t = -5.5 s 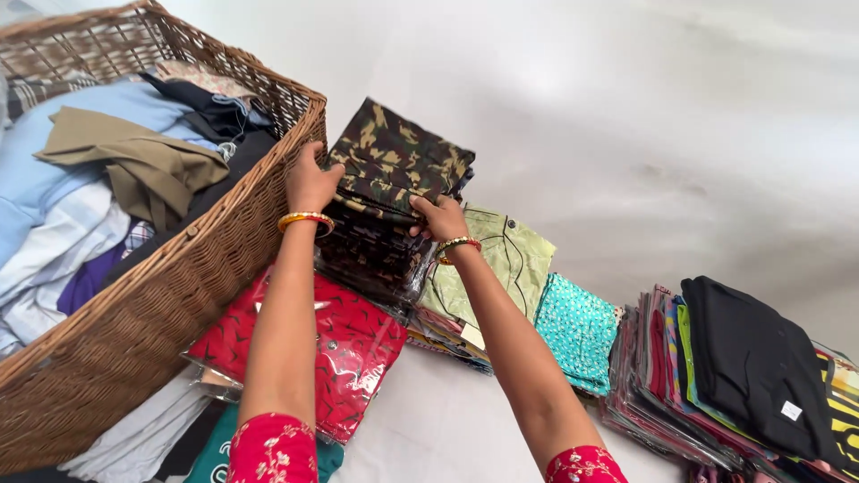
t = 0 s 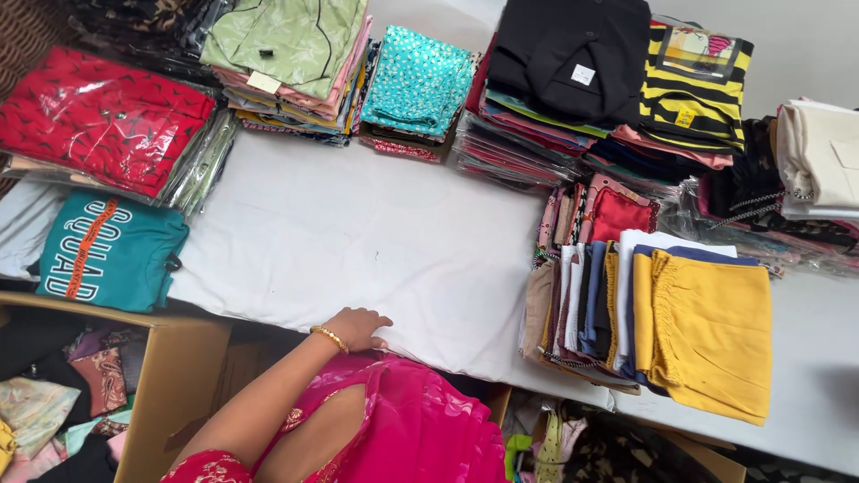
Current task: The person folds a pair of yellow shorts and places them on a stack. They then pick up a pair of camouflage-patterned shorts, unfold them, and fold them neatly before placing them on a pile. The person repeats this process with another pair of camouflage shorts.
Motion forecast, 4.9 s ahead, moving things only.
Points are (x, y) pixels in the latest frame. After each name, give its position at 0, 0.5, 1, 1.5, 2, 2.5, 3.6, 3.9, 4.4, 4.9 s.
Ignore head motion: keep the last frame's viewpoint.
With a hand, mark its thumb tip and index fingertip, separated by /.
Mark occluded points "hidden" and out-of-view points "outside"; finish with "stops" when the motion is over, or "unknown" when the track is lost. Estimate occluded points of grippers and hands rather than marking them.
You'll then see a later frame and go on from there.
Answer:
camouflage shorts: hidden hidden (410, 165) (374, 214) (347, 195) (339, 212) (326, 215) (329, 213) (344, 230) (359, 238)
left hand: (382, 346)/(387, 324) (351, 330)/(355, 324) (312, 235)/(315, 210) (305, 221)/(281, 195) (330, 235)/(326, 211) (328, 239)/(314, 188) (283, 212)/(305, 185) (296, 219)/(289, 169) (328, 248)/(309, 195) (295, 240)/(307, 239)

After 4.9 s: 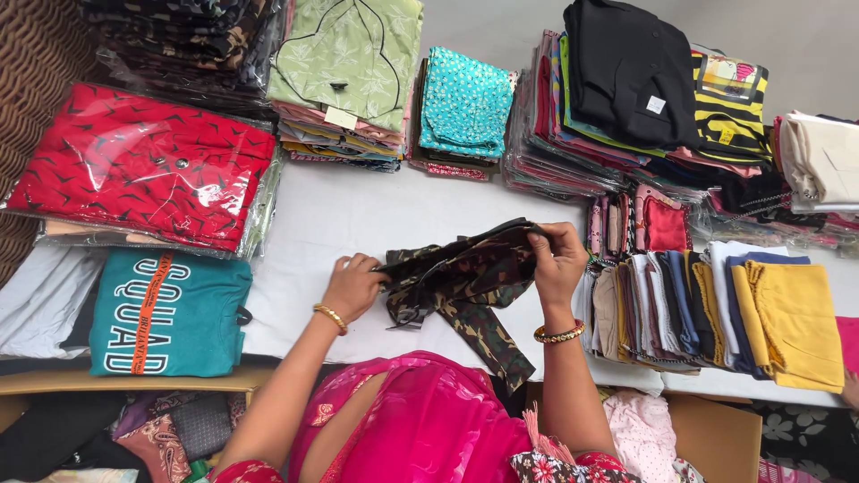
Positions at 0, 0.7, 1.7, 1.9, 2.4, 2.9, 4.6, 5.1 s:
camouflage shorts: (467, 279) (472, 270) (463, 265) (462, 264) (417, 228) (365, 180) (385, 99) (349, 78)
left hand: (375, 281)/(386, 278) (393, 288)/(377, 286) (400, 264)/(410, 231) (406, 280)/(416, 226) (383, 244)/(392, 228) (349, 160)/(307, 148) unknown
right hand: (533, 232)/(539, 231) (550, 225)/(557, 226) (417, 280)/(423, 258) (436, 269)/(431, 251) (472, 261)/(464, 242) (524, 245)/(520, 233) (423, 271)/(432, 257) (477, 256)/(486, 251)

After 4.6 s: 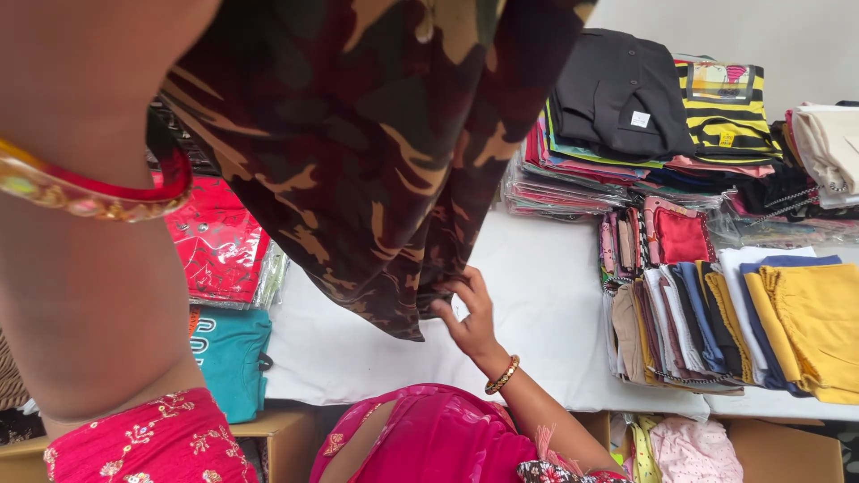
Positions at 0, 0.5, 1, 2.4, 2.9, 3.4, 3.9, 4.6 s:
camouflage shorts: (376, 148) (347, 135) (333, 148) (427, 309) (436, 261) (405, 289) (385, 293) (395, 296)
right hand: (431, 300)/(439, 286) (488, 280)/(496, 274) (590, 269)/(603, 258) (600, 289)/(611, 291) (648, 254)/(655, 258) (511, 259)/(518, 248) (461, 325)/(454, 307) (493, 288)/(497, 287)

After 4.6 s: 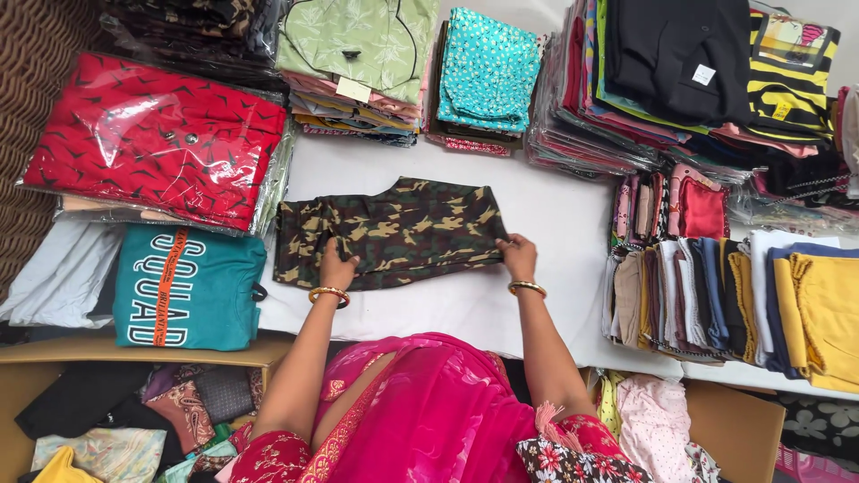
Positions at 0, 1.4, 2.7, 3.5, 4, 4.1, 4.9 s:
camouflage shorts: (392, 236) (418, 245) (421, 248) (420, 246) (382, 243) (376, 245) (373, 246)
left hand: (357, 257)/(336, 234) (383, 254)/(372, 218) (408, 252)/(414, 219) (435, 276)/(443, 245) (344, 224)/(369, 223) (351, 236)/(355, 231) (316, 256)/(297, 234)
right hand: (496, 240)/(499, 240) (464, 284)/(459, 274) (502, 260)/(511, 245) (525, 255)/(560, 242) (379, 303)/(377, 256) (378, 310)/(373, 268) (473, 316)/(494, 282)

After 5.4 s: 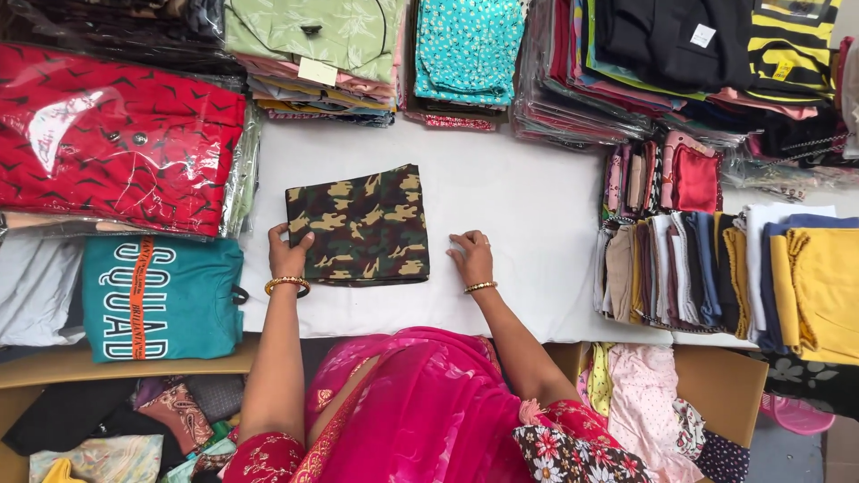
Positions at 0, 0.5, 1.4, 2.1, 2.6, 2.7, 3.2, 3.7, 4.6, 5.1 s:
camouflage shorts: (358, 227) (365, 224) (404, 230) (405, 235) (414, 239) (412, 238) (411, 259) (417, 277) (392, 173) outside
left hand: (313, 236)/(288, 227) (326, 223)/(323, 214) (401, 307)/(408, 275) (383, 274)/(372, 239) (389, 269)/(383, 268) (394, 271)/(384, 273) (391, 274)/(397, 276) (395, 293)/(386, 274) (358, 173)/(365, 133) outside
right hand: (449, 252)/(452, 235) (464, 270)/(467, 271) (486, 304)/(480, 300) (440, 291)/(456, 257) (448, 270)/(452, 265) (443, 270)/(445, 272) (447, 285)/(444, 277) (458, 307)/(447, 275) (421, 198)/(414, 137) outside

